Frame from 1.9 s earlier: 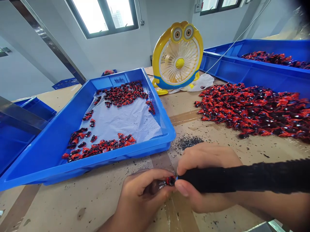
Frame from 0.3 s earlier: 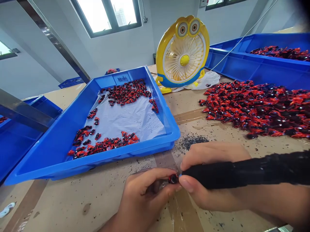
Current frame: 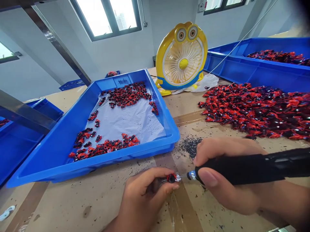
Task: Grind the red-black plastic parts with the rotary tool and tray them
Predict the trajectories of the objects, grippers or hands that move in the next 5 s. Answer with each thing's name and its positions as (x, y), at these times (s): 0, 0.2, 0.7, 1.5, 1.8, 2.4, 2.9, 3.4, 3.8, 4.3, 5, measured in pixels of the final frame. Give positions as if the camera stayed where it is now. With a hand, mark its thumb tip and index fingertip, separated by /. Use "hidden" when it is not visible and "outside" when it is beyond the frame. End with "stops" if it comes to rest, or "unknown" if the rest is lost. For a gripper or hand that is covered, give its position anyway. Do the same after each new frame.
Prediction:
black rotary tool: (245, 169) (248, 170) (255, 172) (240, 176) (238, 172) (239, 165) (238, 168) (241, 169) (257, 164) (257, 167) (251, 172)
left hand: (173, 181)/(174, 179) (171, 181)/(172, 177) (168, 179)/(172, 176) (171, 180)/(174, 175) (171, 181)/(173, 175) (174, 182)/(175, 177) (172, 179)/(174, 176) (172, 180)/(173, 175) (171, 179)/(170, 174) stops
right hand: (193, 165)/(197, 167) (193, 168)/(200, 173) (192, 170)/(197, 174) (182, 176)/(188, 179) (178, 177)/(183, 175) (178, 177)/(186, 175) (179, 175)/(185, 172) (182, 171)/(188, 171) (195, 163)/(203, 167) (194, 171)/(203, 172) (190, 170)/(195, 170)

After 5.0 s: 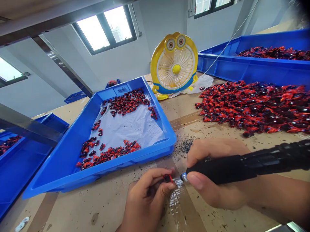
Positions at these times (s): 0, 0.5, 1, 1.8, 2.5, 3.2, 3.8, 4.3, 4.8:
black rotary tool: (237, 168) (234, 169) (231, 172) (228, 174) (227, 174) stops
left hand: (170, 181)/(171, 175) (170, 181)/(171, 176) (171, 182)/(173, 177) (170, 183)/(175, 178) stops
right hand: (184, 171)/(189, 171) (183, 172)/(189, 172) (180, 174)/(184, 174) (179, 175)/(184, 173) (180, 174)/(185, 174) (179, 176)/(185, 175) stops

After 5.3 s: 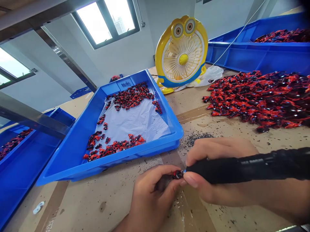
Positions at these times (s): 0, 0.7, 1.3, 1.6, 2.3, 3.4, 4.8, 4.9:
black rotary tool: (239, 169) (255, 162) (254, 170) (248, 170) (244, 168) (241, 169) (254, 169) (253, 169)
left hand: (177, 175)/(181, 172) (176, 176)/(179, 172) (176, 176)/(180, 172) (176, 176)/(180, 171) (179, 177)/(184, 172) (179, 178)/(183, 174) (182, 180)/(182, 174) (182, 180)/(182, 174)
right hand: (185, 171)/(192, 169) (198, 162)/(205, 165) (196, 165)/(200, 168) (191, 167)/(195, 168) (185, 172)/(194, 169) (187, 171)/(193, 169) (198, 166)/(203, 166) (197, 167)/(201, 167)

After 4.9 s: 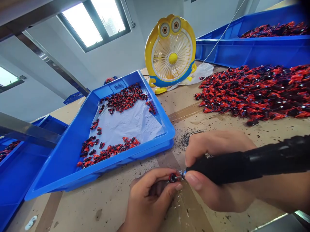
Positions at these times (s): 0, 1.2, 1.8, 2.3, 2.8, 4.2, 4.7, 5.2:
black rotary tool: (238, 166) (232, 166) (231, 164) (229, 165) (229, 162) (235, 163) (225, 140) hidden
red-black plastic part: (173, 177) (173, 179) (173, 177) (172, 178) (171, 175) (172, 176) (167, 85) hidden
left hand: (176, 181)/(177, 174) (175, 181)/(177, 176) (175, 180)/(177, 176) (176, 181)/(178, 177) (173, 178)/(175, 174) (173, 177)/(174, 174) (173, 88)/(170, 88) (167, 65)/(163, 73)
right hand: (187, 168)/(191, 167) (179, 175)/(187, 170) (176, 174)/(185, 168) (175, 177)/(185, 170) (175, 173)/(185, 167) (179, 168)/(185, 169) (177, 168)/(176, 157) unknown

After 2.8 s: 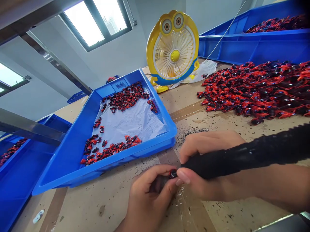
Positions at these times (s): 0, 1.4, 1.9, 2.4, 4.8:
black rotary tool: (232, 161) (239, 162) (228, 138) hidden (287, 143)
red-black plastic part: (173, 173) (173, 174) (169, 83) hidden hidden
left hand: (175, 176)/(177, 173) (175, 175)/(175, 172) (175, 86)/(171, 85) (169, 62)/(165, 71) unknown
right hand: (177, 171)/(187, 165) (181, 166)/(187, 167) (179, 166)/(178, 155) unknown

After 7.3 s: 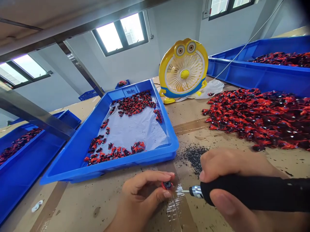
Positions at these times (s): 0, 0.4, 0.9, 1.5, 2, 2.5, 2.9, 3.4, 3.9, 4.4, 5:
black rotary tool: (251, 193) (252, 192) (249, 189) (251, 193) (250, 192) (253, 197) (250, 198) (246, 201) (241, 203) (236, 202) (239, 203)
red-black plastic part: (167, 184) (165, 184) (163, 183) (161, 183) (163, 182) (169, 194) (169, 193) (171, 194) (174, 195) (175, 198) (175, 199)
left hand: (172, 189)/(170, 180) (176, 193)/(167, 182) (170, 196)/(168, 175) (172, 188)/(169, 178) (166, 187)/(168, 172) (183, 204)/(174, 196) (182, 200)/(177, 189) (185, 200)/(183, 188) (186, 200)/(186, 190) (187, 202)/(185, 193) (188, 201)/(185, 199)
right hand: (210, 194)/(208, 185) (196, 188)/(203, 186) (207, 184)/(210, 179) (195, 193)/(207, 182) (190, 217)/(202, 188) (198, 192)/(208, 187) (192, 212)/(200, 187) (184, 202)/(196, 191) (191, 190)/(193, 192) (188, 190)/(192, 198) (185, 191)/(195, 201)

